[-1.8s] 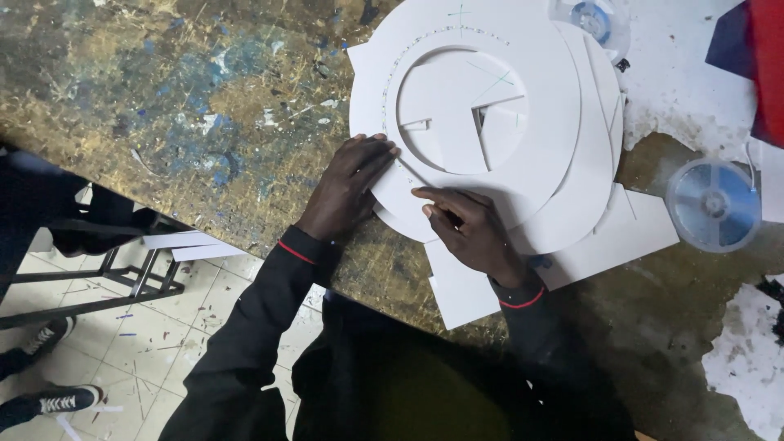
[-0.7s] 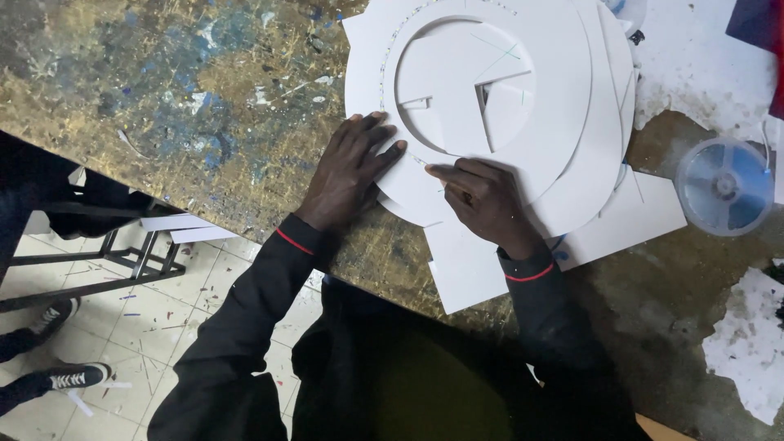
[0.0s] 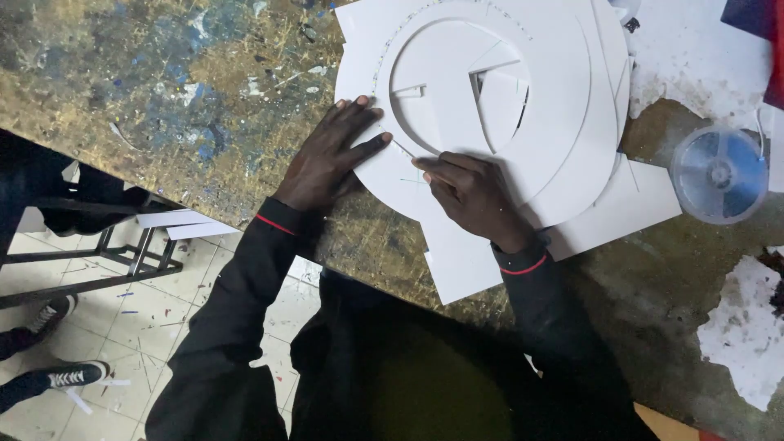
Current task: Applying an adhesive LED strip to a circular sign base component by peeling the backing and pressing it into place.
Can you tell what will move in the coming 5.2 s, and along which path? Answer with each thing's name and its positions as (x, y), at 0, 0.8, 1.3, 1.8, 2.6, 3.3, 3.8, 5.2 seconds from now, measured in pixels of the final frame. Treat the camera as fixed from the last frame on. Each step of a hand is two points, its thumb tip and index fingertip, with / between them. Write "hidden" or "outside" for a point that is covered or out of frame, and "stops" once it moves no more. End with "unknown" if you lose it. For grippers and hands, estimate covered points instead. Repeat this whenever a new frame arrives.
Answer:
white ring-shaped sign base: (461, 88) (461, 95) (462, 99) (469, 95) (468, 90) (463, 86) (461, 88) (514, 70)
adhesive LED strip with blue backing: (405, 151) (402, 157) (403, 162) (405, 151) (410, 150) (437, 162) (501, 176) (586, 202)
left hand: (384, 169)/(397, 140) (387, 177)/(398, 148) (396, 195)/(405, 159) (383, 175)/(403, 139) (380, 177)/(402, 134) (384, 170)/(398, 135) (376, 162)/(390, 121) (504, 247)/(539, 210)
right hand: (431, 174)/(410, 164) (414, 175)/(403, 176) (413, 176)/(399, 169) (425, 173)/(409, 165) (438, 176)/(415, 163) (496, 204)/(483, 187) (634, 228)/(631, 222) (685, 249)/(756, 247)

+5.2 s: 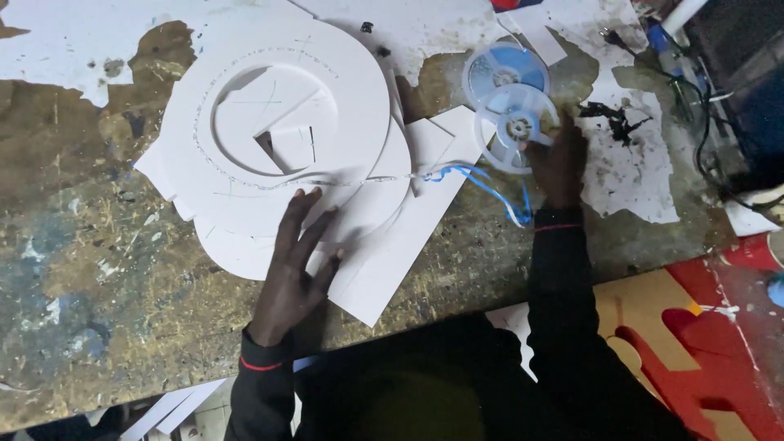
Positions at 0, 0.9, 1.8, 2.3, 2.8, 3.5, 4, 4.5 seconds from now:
adhesive LED strip with blue backing: (355, 180) (336, 194) (336, 194) (354, 178) (331, 209) (338, 158) (322, 183) (369, 174)
nearly empty translucent plastic reel: (518, 127) (501, 125) (222, 253) (73, 259) (178, 217) (27, 287) (209, 218) (163, 202)
left hand: (340, 251)/(335, 208) (337, 268)/(328, 232) (217, 263)/(196, 242) (87, 287)/(48, 272) (189, 239)/(160, 233) (42, 308)/(19, 302) (212, 242)/(190, 229) (162, 229)/(131, 220)
right hand: (522, 143)/(561, 106) (577, 103)/(576, 107) (259, 239)/(232, 185) (432, 153)/(429, 158) (266, 257)/(248, 205) (424, 112)/(429, 114) (271, 248)/(261, 247) (442, 159)/(438, 164)

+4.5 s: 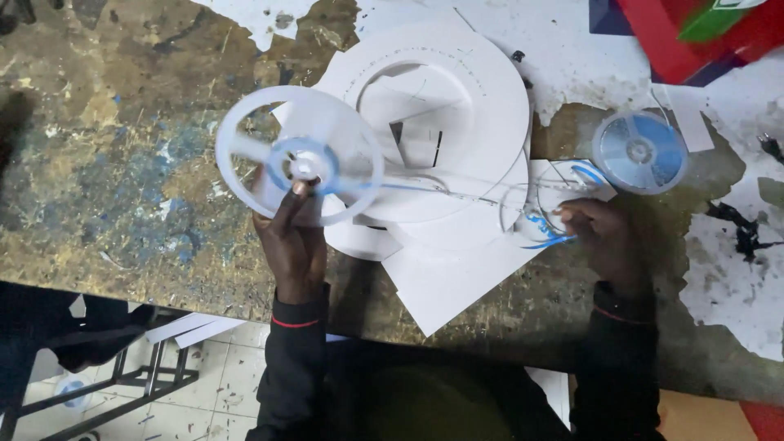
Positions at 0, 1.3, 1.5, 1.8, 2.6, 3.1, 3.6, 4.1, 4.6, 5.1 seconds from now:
white ring-shaped sign base: (416, 118) (412, 127) (405, 141) stops
adhesive LED strip with blue backing: (478, 198) (392, 181) (361, 191) (366, 190) (362, 204) (364, 201) (350, 193) (331, 195) (325, 190) (328, 197)
nearly empty translucent plastic reel: (301, 158) (600, 156) stops
left hand: (306, 185)/(281, 166) (361, 222)/(377, 188) (330, 221)/(351, 190) (341, 225)/(353, 182) (335, 223)/(353, 187) (340, 227)/(354, 187) (334, 219)/(343, 164) (326, 225)/(327, 153) (334, 223)/(331, 149) (332, 234)/(331, 148)
right hand: (562, 213)/(553, 216) (401, 193)/(394, 178) (378, 212)/(368, 198) (377, 206)/(364, 191) (386, 229)/(368, 215) (392, 219)/(370, 209) (379, 228)/(359, 207) (333, 234)/(321, 222) (321, 229)/(315, 221) (329, 235)/(324, 231)

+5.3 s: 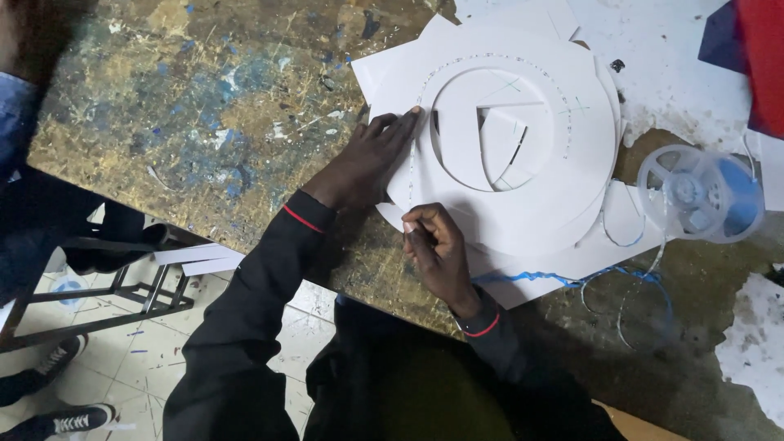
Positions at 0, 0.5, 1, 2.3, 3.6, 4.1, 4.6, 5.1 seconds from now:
adhesive LED strip with blue backing: (410, 178) (425, 179) (430, 177) (439, 183) (441, 190) (445, 188) (448, 190) (428, 183)
left hand: (396, 208)/(416, 119) (401, 194)/(419, 129) (390, 190)/(418, 144) (405, 196)/(429, 168) (412, 205)/(438, 178) (410, 205)/(437, 184) (411, 221)/(443, 191) (392, 205)/(417, 170)
right hand: (410, 224)/(405, 219) (433, 231)/(425, 210) (456, 228)/(443, 205) (464, 212)/(446, 192) (461, 215)/(442, 201) (470, 207)/(451, 195) (473, 206)/(452, 196) (459, 206)/(437, 197)

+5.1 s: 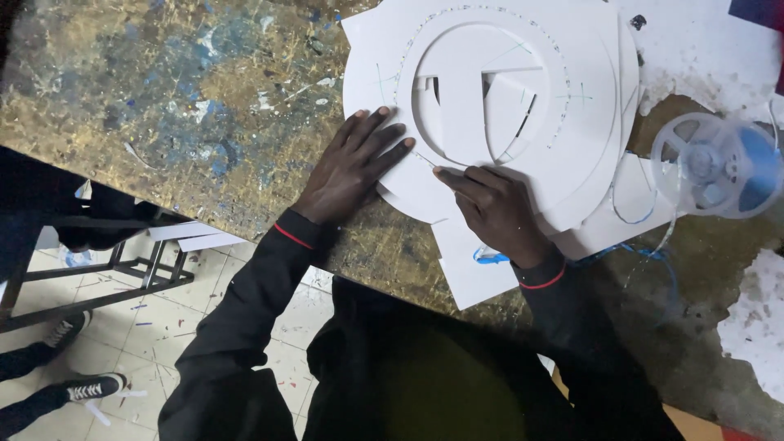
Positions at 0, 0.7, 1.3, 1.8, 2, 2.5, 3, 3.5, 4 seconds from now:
white ring-shaped sign base: (481, 94) (479, 93) (481, 96) (476, 93) (474, 92) (450, 85) (462, 89) stops
adhesive LED strip with blue backing: (425, 159) (429, 164) (435, 168) (435, 168) (441, 170) (435, 164) (379, 180) (380, 182) (402, 181)
left hand: (388, 183)/(413, 145) (411, 195)/(425, 159) (414, 196)/(431, 168) (409, 191)/(424, 160) (415, 202)/(433, 170) (376, 166)/(385, 123) (389, 162)/(383, 113) (384, 154)/(373, 102) (388, 152)/(380, 120)
right hand: (459, 185)/(435, 176) (455, 183)/(433, 175) (461, 184)/(437, 175) (469, 187)/(446, 176) (467, 184)/(443, 171) (482, 202)/(470, 182) (402, 244)/(384, 232) (406, 249)/(388, 236) (437, 258)/(423, 249)

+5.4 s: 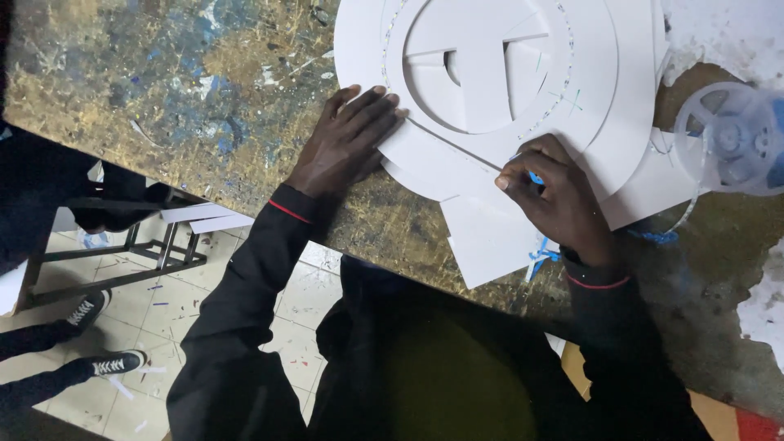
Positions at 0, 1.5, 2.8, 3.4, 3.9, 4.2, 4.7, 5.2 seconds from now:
adhesive LED strip with blue backing: (447, 146) (452, 153) (456, 136) (464, 142) (446, 149) (433, 154) (457, 139) (449, 145)
left hand: (397, 150)/(404, 115) (401, 149)/(416, 119) (403, 151)/(419, 120) (417, 158)/(427, 121) (408, 140)/(409, 104) (408, 141)/(411, 107) (408, 152)/(416, 117) (406, 148)/(413, 112)
right hand: (501, 179)/(504, 179) (499, 182)/(500, 186) (512, 147)/(503, 137) (509, 153)/(497, 152) (487, 193)/(476, 175) (479, 205)/(465, 189) (512, 166)/(500, 152) (502, 182)/(490, 165)

